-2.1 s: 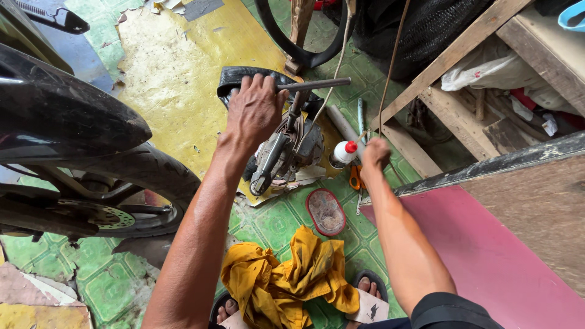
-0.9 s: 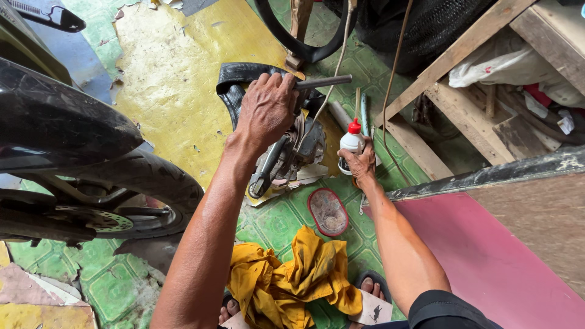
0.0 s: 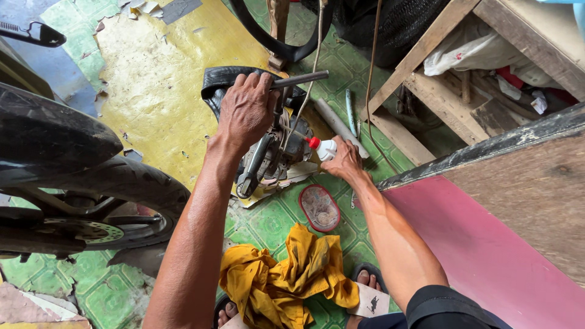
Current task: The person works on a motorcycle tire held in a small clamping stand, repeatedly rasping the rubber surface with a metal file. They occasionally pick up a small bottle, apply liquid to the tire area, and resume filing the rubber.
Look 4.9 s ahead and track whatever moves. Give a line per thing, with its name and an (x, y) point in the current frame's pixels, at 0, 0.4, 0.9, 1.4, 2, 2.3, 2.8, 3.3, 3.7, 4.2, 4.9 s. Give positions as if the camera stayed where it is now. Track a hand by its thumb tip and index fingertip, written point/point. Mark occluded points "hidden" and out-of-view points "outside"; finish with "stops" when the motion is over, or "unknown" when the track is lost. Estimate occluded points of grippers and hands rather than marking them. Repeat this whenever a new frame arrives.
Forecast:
white squeeze bottle with red cap: (328, 151) (327, 140) (329, 133) (329, 131) (328, 131) (331, 133) (329, 130) (334, 132) (334, 146) (328, 150) (328, 150)
right hand: (322, 164)/(331, 140) (332, 152)/(332, 130) (336, 143)/(333, 121) (338, 141)/(333, 121) (336, 145)/(333, 122) (337, 145)/(336, 123) (332, 146)/(335, 120) (331, 146)/(339, 125) (319, 154)/(340, 136) (316, 166)/(331, 171) (274, 78)/(285, 87)

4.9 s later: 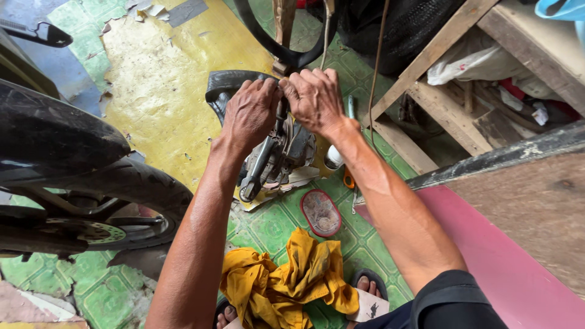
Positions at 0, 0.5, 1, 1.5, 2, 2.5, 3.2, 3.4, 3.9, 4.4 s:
metal T-handle bar of the clamp: (280, 89) (280, 89) (281, 89) (277, 84) (268, 76) (278, 87) stops
left hand: (280, 93)/(271, 94) (281, 95)/(271, 93) (281, 97)/(271, 93) (278, 93)/(268, 89) (269, 83)/(256, 84) (279, 95)/(269, 92) (285, 104)/(271, 91) (286, 106)/(272, 89) (291, 108)/(272, 89) (291, 108)/(273, 89)
right hand: (283, 80)/(294, 90) (281, 84)/(294, 92) (285, 89)/(288, 87) (283, 89)/(279, 80) (272, 79)/(269, 73) (285, 89)/(283, 85) stops

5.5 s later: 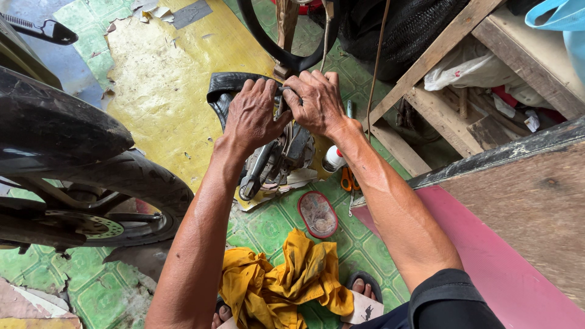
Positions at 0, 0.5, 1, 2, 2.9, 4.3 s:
left hand: (289, 112)/(274, 91) (286, 112)/(272, 91) (287, 113)/(273, 91) (288, 112)/(273, 91) (279, 96)/(273, 91) (273, 101)/(264, 96)

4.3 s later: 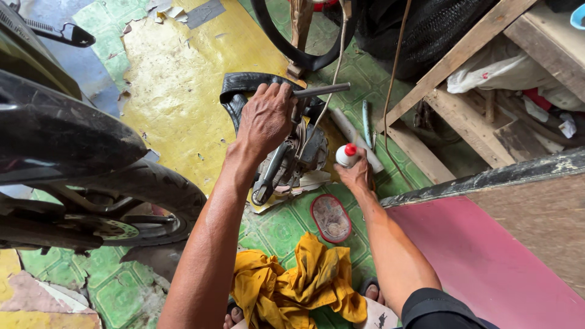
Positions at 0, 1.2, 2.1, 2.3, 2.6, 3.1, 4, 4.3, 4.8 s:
white squeeze bottle with red cap: (347, 156) (350, 133) (347, 149) (353, 152) (341, 161) (343, 166) stops
metal T-handle bar of the clamp: (300, 93) (294, 93) (291, 94) (291, 95) (291, 97) stops
left hand: (294, 102)/(286, 97) (286, 100)/(276, 98) (284, 101)/(275, 101) stops
right hand: (329, 160)/(353, 141) (350, 143)/(344, 119) (348, 159)/(350, 134) (344, 162)/(364, 139) (328, 166)/(349, 150) (328, 167)/(354, 147) (330, 176)/(345, 179) (316, 139)/(318, 150) (290, 101)/(299, 88)

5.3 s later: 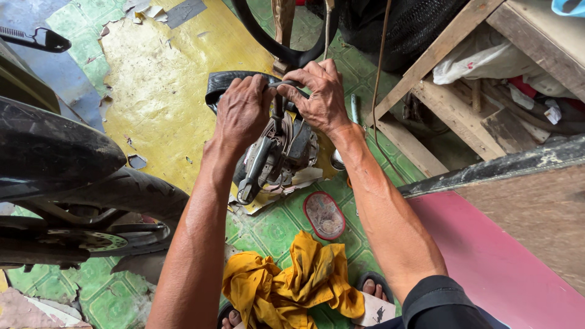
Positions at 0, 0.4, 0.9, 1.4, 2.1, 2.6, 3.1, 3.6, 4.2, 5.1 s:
right hand: (277, 93)/(285, 82) (273, 89)/(280, 77) (282, 95)/(290, 82) (276, 94)/(285, 81) (277, 95)/(286, 82) (278, 94)/(287, 82) (277, 93)/(286, 78) (288, 95)/(301, 68) (330, 157)/(355, 158) (324, 166)/(343, 143)

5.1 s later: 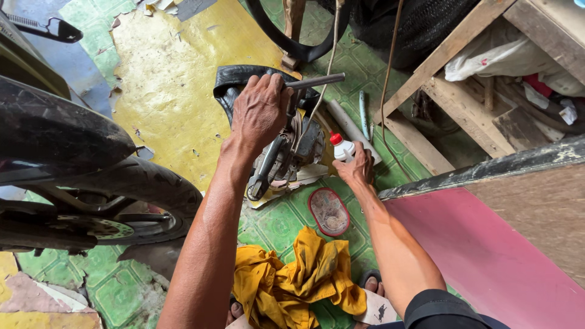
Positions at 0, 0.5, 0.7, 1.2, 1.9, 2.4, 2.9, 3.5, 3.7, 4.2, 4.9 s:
white squeeze bottle with red cap: (345, 151) (343, 137) (345, 131) (346, 124) (346, 124) (347, 123) (346, 135) (354, 146) (350, 149) (353, 154) (351, 143)
right hand: (332, 160)/(352, 138) (344, 152)/(348, 125) (350, 144)/(349, 120) (351, 132)/(348, 110) (350, 139)/(348, 114) (351, 137)/(349, 112) (348, 147)/(349, 124) (339, 151)/(362, 137) (334, 154)/(356, 137) (338, 158)/(360, 141) (337, 147)/(361, 126)

